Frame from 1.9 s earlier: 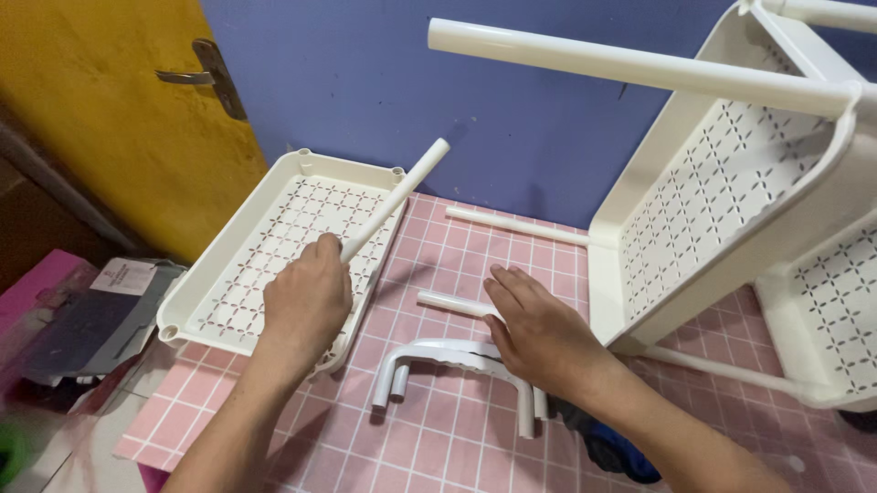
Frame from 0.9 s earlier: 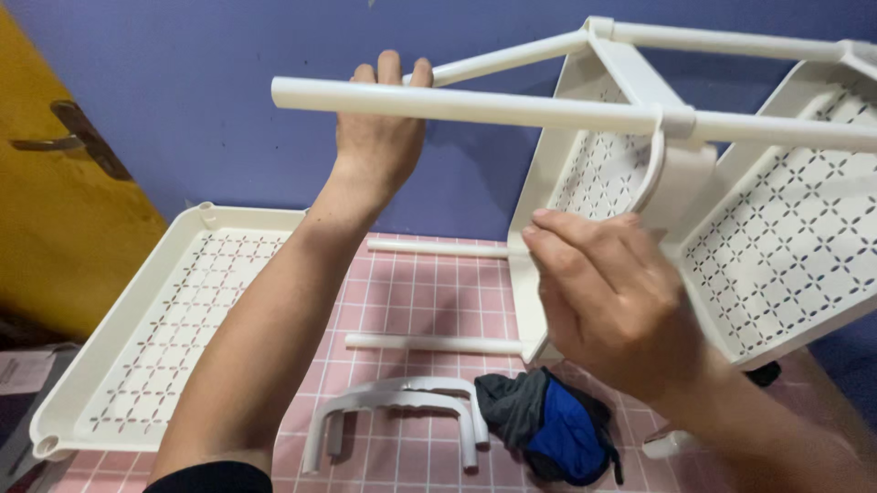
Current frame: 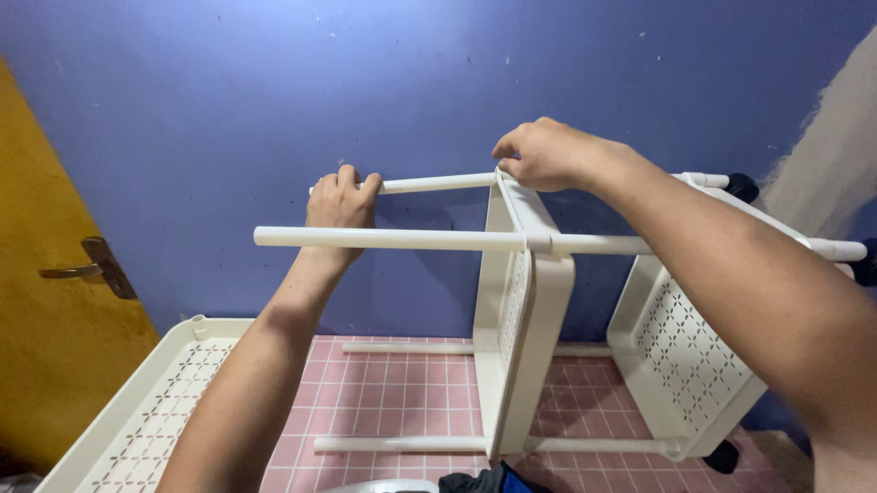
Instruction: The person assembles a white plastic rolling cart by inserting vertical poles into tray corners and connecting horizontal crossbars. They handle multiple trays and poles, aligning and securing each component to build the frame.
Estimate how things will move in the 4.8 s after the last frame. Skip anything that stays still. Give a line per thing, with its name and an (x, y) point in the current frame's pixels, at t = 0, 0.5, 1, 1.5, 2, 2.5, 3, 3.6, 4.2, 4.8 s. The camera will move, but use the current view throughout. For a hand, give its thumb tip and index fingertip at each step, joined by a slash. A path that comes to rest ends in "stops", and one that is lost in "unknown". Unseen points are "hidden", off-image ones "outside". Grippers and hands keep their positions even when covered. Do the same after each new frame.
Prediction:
left hand: (365, 194)/(371, 184) (363, 181)/(374, 173) (366, 179)/(376, 172) (367, 179)/(390, 162) (383, 185)/(395, 168) (380, 176)/(391, 174) (380, 179)/(393, 181) (386, 177)/(390, 153) (262, 392)/(268, 355) (114, 447)/(99, 437)
right hand: (503, 166)/(496, 154) (506, 174)/(497, 168) (509, 177)/(496, 172) (510, 178)/(495, 173) (520, 177)/(501, 169) (520, 184)/(503, 185) (524, 192)/(502, 183) (531, 168)/(502, 146) (378, 360)/(350, 350) (298, 414)/(295, 402)

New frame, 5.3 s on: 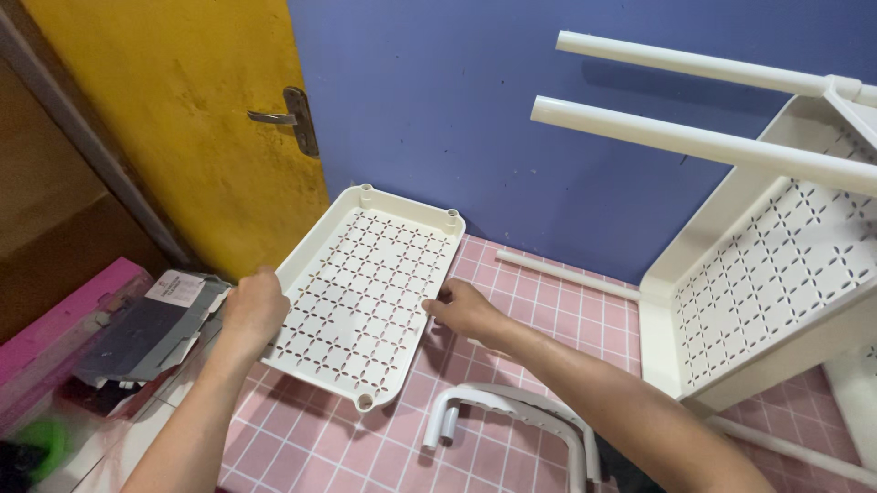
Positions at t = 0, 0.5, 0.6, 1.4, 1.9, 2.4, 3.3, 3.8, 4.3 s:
white perforated plastic tray: (360, 293) (391, 210) (399, 189) (524, 179) (525, 194) (499, 198) stops
left hand: (274, 295)/(270, 285) (270, 231)/(266, 225) (291, 216)/(280, 199) (458, 329)/(462, 306) (470, 325)/(475, 300) (466, 329)/(470, 308) (469, 337)/(477, 309) (470, 337)/(478, 308) (472, 342)/(483, 315)
right hand: (424, 303)/(428, 296) (419, 288)/(454, 218) (420, 293)/(463, 215) (453, 297)/(507, 256) (488, 311)/(530, 264) (512, 365)/(512, 340) (509, 354)/(509, 342) stops

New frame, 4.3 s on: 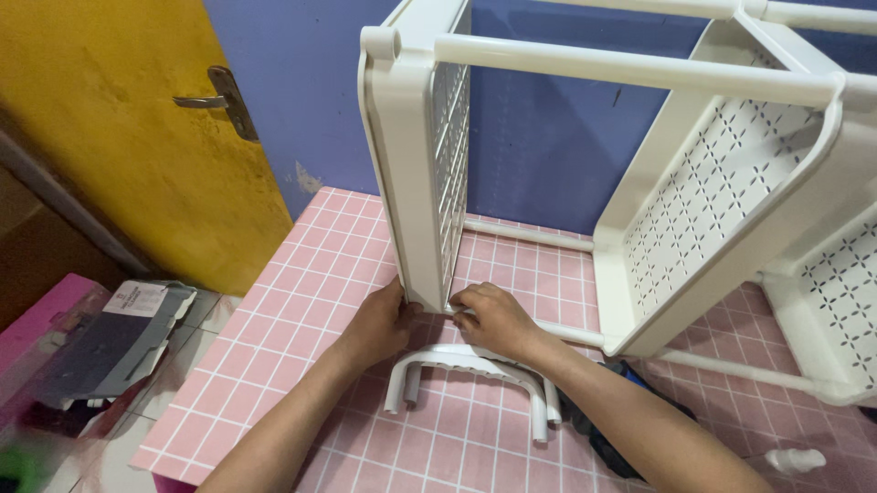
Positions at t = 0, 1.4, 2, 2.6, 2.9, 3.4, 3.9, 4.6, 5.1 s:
white plastic pole: (658, 4) (658, 4) (658, 4) (658, 4) (658, 4) outside outside (589, 7) (589, 7)
white perforated plastic tray: (418, 167) (434, 172) (439, 170) (432, 164) (435, 171) (429, 178) (423, 178) stops
left hand: (414, 310)/(422, 282) (404, 76)/(389, 28) (419, 76)/(400, 33) (372, 75)/(383, 36) (350, 29)/(379, 29) outside outside outside (429, 194)/(434, 196)
right hand: (456, 317)/(454, 306) (509, 72)/(493, 52) (506, 81)/(488, 56) (509, 145)/(506, 139) (542, 112)/(538, 92) (529, 3)/outside (519, 5)/outside (527, 7)/outside (493, 194)/(491, 190)

